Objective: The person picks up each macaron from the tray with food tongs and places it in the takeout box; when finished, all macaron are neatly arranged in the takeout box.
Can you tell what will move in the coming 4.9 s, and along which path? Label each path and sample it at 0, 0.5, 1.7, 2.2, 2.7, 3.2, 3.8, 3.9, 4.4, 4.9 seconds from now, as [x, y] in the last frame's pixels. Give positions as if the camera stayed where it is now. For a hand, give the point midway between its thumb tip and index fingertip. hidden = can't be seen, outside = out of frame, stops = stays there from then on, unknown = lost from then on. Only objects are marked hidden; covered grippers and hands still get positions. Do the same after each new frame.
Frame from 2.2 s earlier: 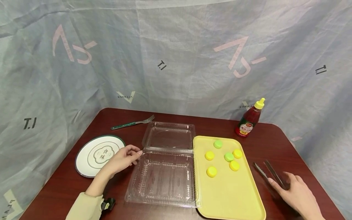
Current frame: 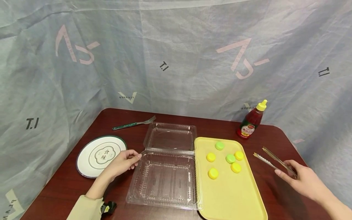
metal food tongs: [277, 165] [271, 159] [257, 161] [256, 160] [257, 159] [251, 152] [231, 147] [227, 148] [211, 151] [194, 157]
yellow macaron: [239, 156] [239, 156] [239, 156] [239, 156] [239, 155] [235, 146] [214, 144] [210, 145] [193, 149] [178, 156]
right hand: [281, 169] [273, 162] [259, 165] [258, 165] [259, 163] [254, 155] [236, 151] [232, 152] [215, 154] [200, 159]

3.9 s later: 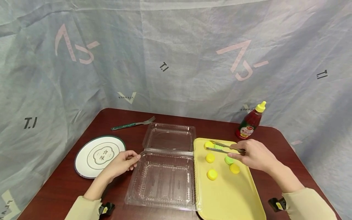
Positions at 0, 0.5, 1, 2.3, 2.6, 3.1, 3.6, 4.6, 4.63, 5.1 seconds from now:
metal food tongs: [227, 149] [211, 152] [194, 158] [171, 169] [170, 169] [170, 169] [170, 168] [183, 160] [185, 160] [203, 156]
yellow macaron: [209, 145] [193, 150] [177, 157] [155, 169] stops
right hand: [231, 153] [215, 155] [199, 160] [175, 169] [175, 169] [175, 170] [175, 169] [190, 163] [191, 163] [207, 160]

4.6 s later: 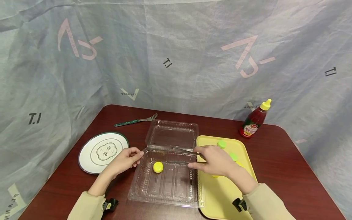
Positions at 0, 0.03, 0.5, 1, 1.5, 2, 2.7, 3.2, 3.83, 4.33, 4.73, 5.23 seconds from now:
metal food tongs: [186, 158] [188, 157] [206, 153] [225, 158] [235, 171] [234, 174] [233, 174] [233, 174] [235, 169] [236, 161] [230, 158] [218, 156]
yellow macaron: [215, 172] [215, 172] [215, 172] [215, 172] [215, 172] [215, 172] [215, 172] [215, 171] [216, 166] [216, 157] [211, 154] [200, 153]
right hand: [193, 161] [194, 160] [211, 158] [230, 164] [239, 176] [239, 180] [237, 179] [238, 179] [239, 172] [240, 166] [236, 164] [225, 161]

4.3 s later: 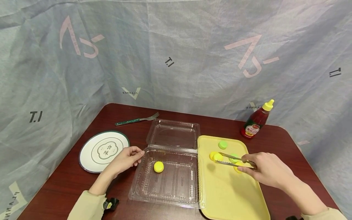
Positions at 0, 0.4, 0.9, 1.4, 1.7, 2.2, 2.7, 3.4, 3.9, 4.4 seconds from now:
metal food tongs: [238, 162] [232, 159] [220, 157] [207, 159] [200, 161] [193, 165] [184, 170] [176, 178] [173, 182] [173, 182]
yellow macaron: [218, 158] [213, 155] [202, 154] [189, 157] [182, 160] [175, 165] [166, 171] [159, 180] [156, 184] [155, 185]
right hand: [242, 167] [238, 165] [226, 162] [216, 164] [209, 166] [200, 169] [193, 175] [185, 182] [183, 185] [181, 186]

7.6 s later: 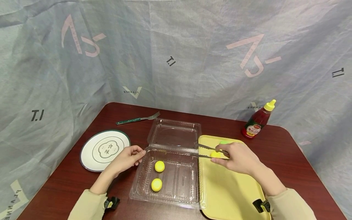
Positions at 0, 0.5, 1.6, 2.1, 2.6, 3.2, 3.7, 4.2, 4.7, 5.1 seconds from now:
metal food tongs: [210, 153] [222, 148] [237, 148] [240, 148] [240, 148] [239, 147] [240, 146] [241, 142] [235, 143] [228, 143]
green macaron: [224, 144] [224, 144] [224, 144] [224, 144] [224, 144] [223, 144] [224, 144] [224, 140] [218, 140] [210, 142]
right hand: [216, 157] [226, 153] [240, 150] [243, 150] [242, 150] [243, 151] [243, 150] [243, 146] [240, 148] [235, 150]

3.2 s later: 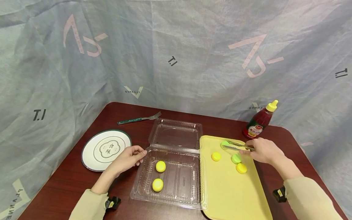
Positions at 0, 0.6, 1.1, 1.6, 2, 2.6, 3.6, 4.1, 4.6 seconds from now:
metal food tongs: [241, 148] [241, 146] [242, 143] [236, 143] [229, 144] [215, 152] [200, 163] [194, 166] [191, 167]
green macaron: [225, 145] [225, 145] [226, 141] [219, 141] [211, 142] [197, 150] [183, 165] [178, 168] [175, 169]
right hand: [244, 152] [244, 150] [245, 146] [241, 149] [237, 151] [224, 158] [209, 168] [201, 170] [198, 172]

